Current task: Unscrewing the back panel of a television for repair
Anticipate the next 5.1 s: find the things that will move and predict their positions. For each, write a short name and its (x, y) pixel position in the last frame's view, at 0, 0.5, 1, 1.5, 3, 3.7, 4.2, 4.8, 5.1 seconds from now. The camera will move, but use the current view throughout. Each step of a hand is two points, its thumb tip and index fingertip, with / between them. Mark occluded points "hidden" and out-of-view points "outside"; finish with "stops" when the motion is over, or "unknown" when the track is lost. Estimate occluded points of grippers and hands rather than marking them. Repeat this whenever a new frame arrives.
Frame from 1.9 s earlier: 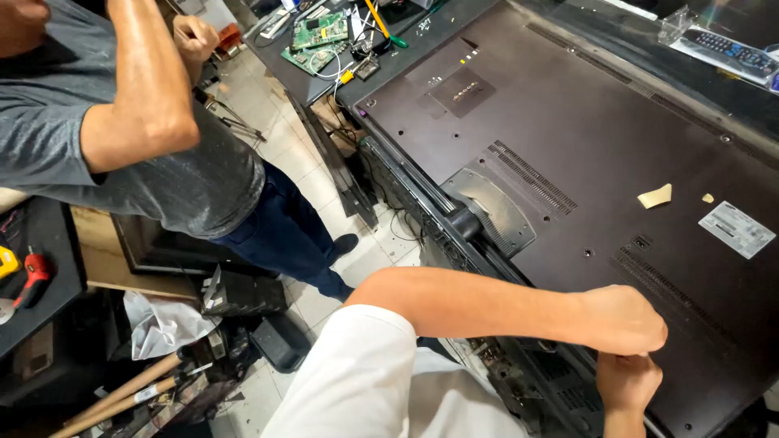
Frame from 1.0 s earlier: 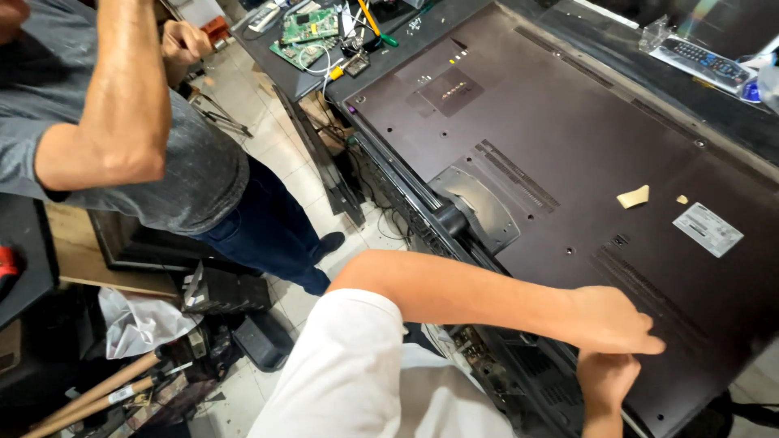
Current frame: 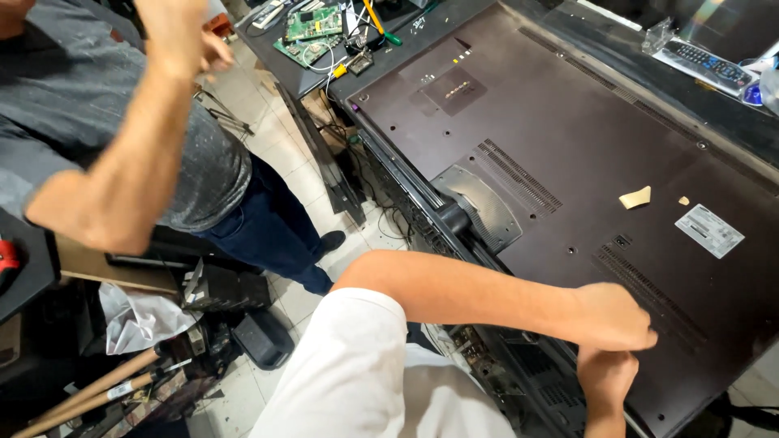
left hand: (621, 332)/(626, 336) (609, 334)/(614, 339) (615, 326)/(614, 330) (629, 337)/(596, 329) (635, 342)/(600, 336) (611, 319)/(617, 322) (612, 330)/(598, 325) (598, 342)/(596, 342) (597, 333)/(584, 328)
right hand: (592, 337)/(598, 343) (598, 338)/(597, 355) (596, 329)/(597, 360) (594, 332)/(597, 367) (594, 331)/(593, 360) (595, 336)/(593, 353) (597, 339)/(594, 364) (574, 334)/(581, 348) (565, 333)/(575, 347)

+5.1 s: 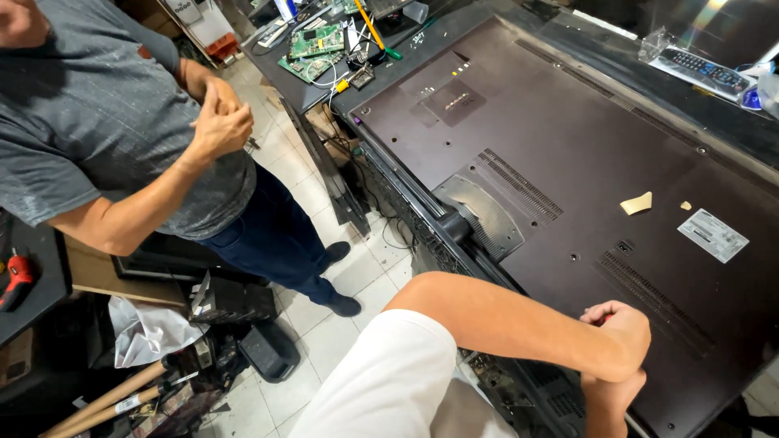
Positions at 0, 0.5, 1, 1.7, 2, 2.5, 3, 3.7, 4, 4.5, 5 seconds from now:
left hand: (601, 340)/(588, 335) (605, 344)/(597, 344) (609, 327)/(603, 329) (620, 238)/(622, 249) (625, 232)/(626, 242) (629, 233)/(629, 243) (651, 252)/(642, 258) (655, 259)/(644, 267) (633, 258)/(637, 267) (634, 247)/(633, 258) (629, 248)/(629, 255)
right hand: (570, 341)/(580, 354) (564, 348)/(579, 359) (574, 350)/(592, 364) (615, 335)/(606, 329) (613, 344)/(601, 336) (612, 344)/(599, 337) (652, 348)/(630, 329) (621, 267)/(620, 276) (610, 263)/(619, 282) (609, 266)/(619, 277) (605, 264)/(616, 283)

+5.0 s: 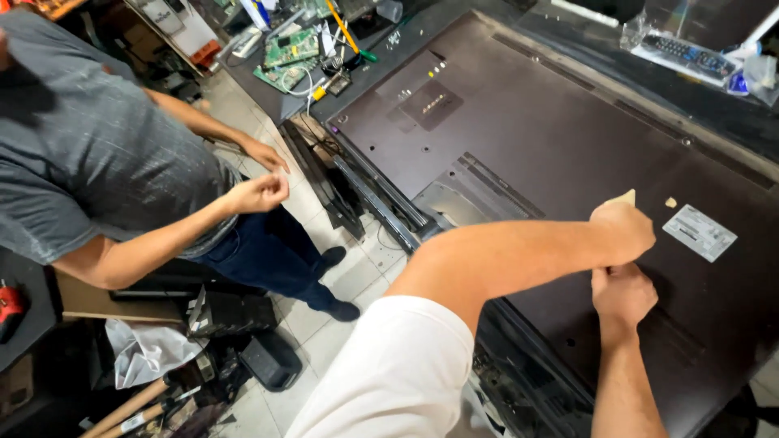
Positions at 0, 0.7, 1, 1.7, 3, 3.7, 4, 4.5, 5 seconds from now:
left hand: (622, 244)/(623, 251) (634, 249)/(632, 254) (627, 266)/(635, 266) (618, 265)/(627, 266) (617, 259)/(611, 259) (534, 240)/(535, 252) (525, 231)/(530, 238) (512, 213)/(515, 222) (522, 215)/(522, 223)
right hand: (599, 260)/(612, 279) (605, 260)/(614, 273) (606, 261)/(614, 272) (604, 260)/(610, 268) (606, 253)/(604, 260) (599, 260)/(599, 256) (602, 260)/(600, 255) stops

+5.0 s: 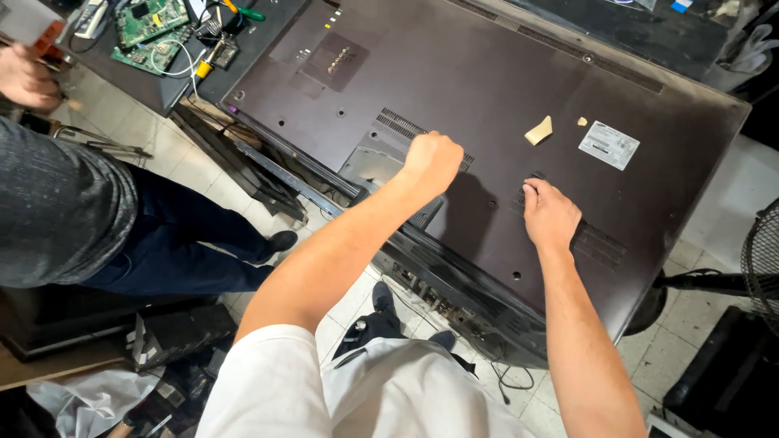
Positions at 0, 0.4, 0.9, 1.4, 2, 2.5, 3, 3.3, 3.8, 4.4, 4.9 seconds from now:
left hand: (444, 158)/(446, 166) (449, 163)/(451, 170) (438, 154)/(438, 162) (458, 176)/(453, 179) (477, 175)/(469, 178) (488, 188)/(491, 193) (480, 174)/(479, 178) (476, 169)/(472, 177) (475, 164)/(468, 176) (468, 174)/(462, 179) (469, 173)/(463, 178)
right hand: (526, 187)/(527, 184) (527, 186)/(529, 184) (528, 186)/(531, 185) (560, 169)/(553, 178) (461, 193)/(469, 197) (463, 197)/(469, 199) (459, 191)/(463, 193) (462, 191)/(465, 192) (461, 189)/(468, 193) (455, 186)/(466, 193) (461, 187)/(470, 197)

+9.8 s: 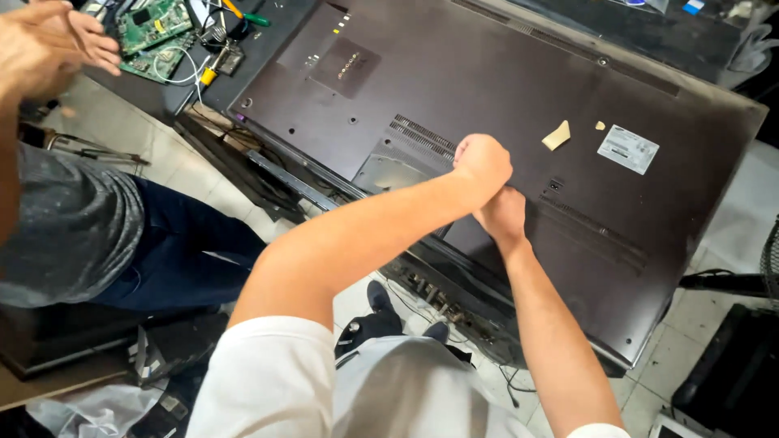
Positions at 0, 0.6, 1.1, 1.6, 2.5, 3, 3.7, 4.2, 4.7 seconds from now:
left hand: (488, 171)/(480, 176) (450, 129)/(447, 135) (389, 119)/(388, 125) (401, 126)/(402, 138) (411, 123)/(414, 130) (397, 129)/(395, 132) stops
right hand: (475, 199)/(486, 206) (476, 180)/(477, 182) (485, 183)/(481, 181) (489, 187)/(484, 186) (485, 183)/(478, 181) stops

